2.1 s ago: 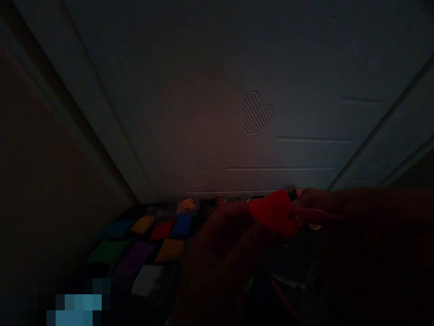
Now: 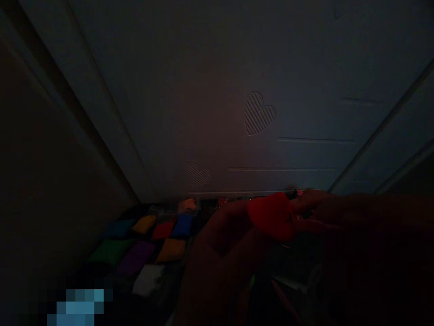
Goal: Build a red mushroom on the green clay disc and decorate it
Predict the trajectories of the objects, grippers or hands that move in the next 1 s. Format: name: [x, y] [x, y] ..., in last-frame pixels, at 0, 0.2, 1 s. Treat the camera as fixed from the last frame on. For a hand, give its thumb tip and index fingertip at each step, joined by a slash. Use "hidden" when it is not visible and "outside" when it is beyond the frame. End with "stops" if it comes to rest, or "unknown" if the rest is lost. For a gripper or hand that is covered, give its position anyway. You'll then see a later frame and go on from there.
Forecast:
left hand: [277, 216]/[270, 203] [277, 215]/[271, 205] [279, 225]/[263, 206]

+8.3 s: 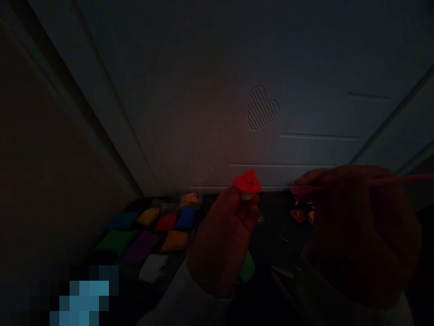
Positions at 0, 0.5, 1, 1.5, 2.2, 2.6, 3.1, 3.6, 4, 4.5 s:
red clay mushroom with white stem: [248, 184] [245, 218] [240, 240] [248, 246] [249, 243] [248, 242] [248, 241] [247, 242] [247, 241] [247, 246]
pink sculpting tool: [366, 184] [273, 237] hidden hidden hidden hidden hidden hidden hidden hidden
left hand: [237, 190]/[241, 184] [243, 228]/[241, 217] [243, 252]/[238, 239] [249, 255]/[246, 243] [247, 253]/[248, 245] [249, 257]/[248, 247] [249, 256]/[248, 246] [248, 255]/[246, 246] [247, 254]/[247, 246] [245, 255]/[243, 248]
right hand: [350, 177]/[330, 184] [275, 243]/[273, 240] [253, 260]/[249, 251] [253, 253]/[251, 245] [253, 255]/[252, 250] [253, 254]/[252, 251] [253, 254]/[251, 249] [252, 253]/[251, 250] [253, 253]/[251, 249] [251, 251]/[251, 246]

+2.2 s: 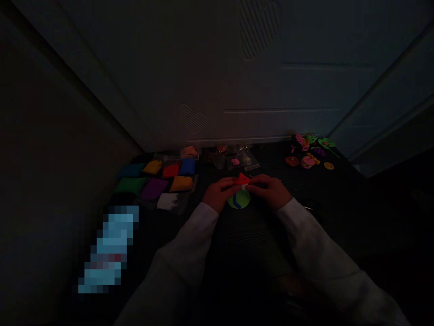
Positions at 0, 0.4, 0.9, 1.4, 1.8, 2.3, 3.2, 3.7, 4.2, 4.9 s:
left hand: [241, 187]/[242, 183] [243, 190]/[242, 184] [243, 189]/[242, 183] [242, 188]/[240, 184] [241, 187]/[241, 184] [240, 190]/[238, 186] [232, 182]/[235, 180] [235, 181]/[237, 178] [235, 182]/[235, 173] [236, 181]/[235, 178]
right hand: [246, 187]/[246, 185] [246, 186]/[246, 186] [246, 186]/[245, 185] [246, 186]/[245, 185] [246, 186]/[245, 185] [245, 187]/[245, 184] [244, 187]/[246, 185] [244, 189]/[244, 187] [246, 185]/[245, 180] [245, 188]/[247, 176]

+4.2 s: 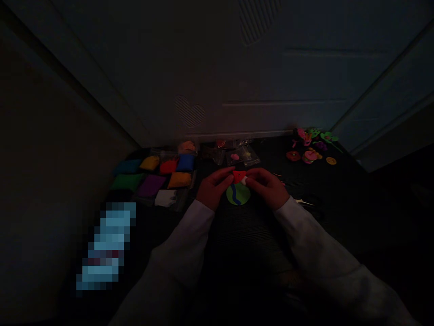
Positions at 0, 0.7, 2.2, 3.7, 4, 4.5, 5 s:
left hand: [234, 178]/[234, 169] [235, 177]/[234, 174] [239, 181]/[238, 175] [240, 189]/[239, 184] stops
right hand: [245, 181]/[245, 176] [244, 184]/[246, 172] [256, 174]/[253, 173] [248, 178]/[246, 174] stops

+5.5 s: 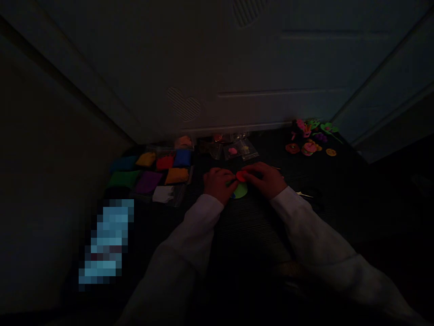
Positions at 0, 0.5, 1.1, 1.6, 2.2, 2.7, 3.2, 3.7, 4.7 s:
red clay mushroom with white stem: [241, 177] [243, 177] [242, 176] [243, 177] [243, 177] [242, 177] [242, 177] [242, 177] [236, 165]
left hand: [238, 181]/[237, 179] [240, 189]/[237, 178] [241, 192]/[237, 180] [241, 192]/[237, 179] [242, 191]/[237, 179] [237, 187]/[234, 178] [239, 188]/[234, 177] [241, 183]/[238, 178] [237, 172]/[234, 167]
right hand: [245, 175]/[241, 171] [249, 176]/[240, 170] [248, 175]/[241, 170] [250, 177]/[242, 171] [250, 176]/[242, 169] [256, 178]/[251, 175] [258, 174]/[249, 170] [250, 171]/[241, 166] [244, 172]/[237, 171]

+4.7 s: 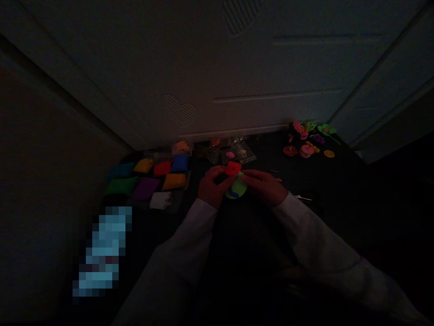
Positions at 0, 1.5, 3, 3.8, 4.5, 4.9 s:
red clay mushroom with white stem: [233, 169] [231, 176] [234, 193] [235, 192] [235, 173] [232, 173]
green clay disc with blue stripe: [235, 186] [242, 185] [241, 180] [246, 187] [239, 190] [237, 187]
left hand: [235, 177]/[232, 171] [238, 182]/[231, 168] [228, 181]/[232, 175] [232, 182]/[234, 180] [237, 182]/[234, 170] [236, 181]/[231, 170]
right hand: [241, 177]/[234, 176] [242, 180]/[236, 174] [246, 186]/[239, 180] [241, 186]/[239, 181] [242, 177]/[240, 178] [240, 181]/[239, 177]

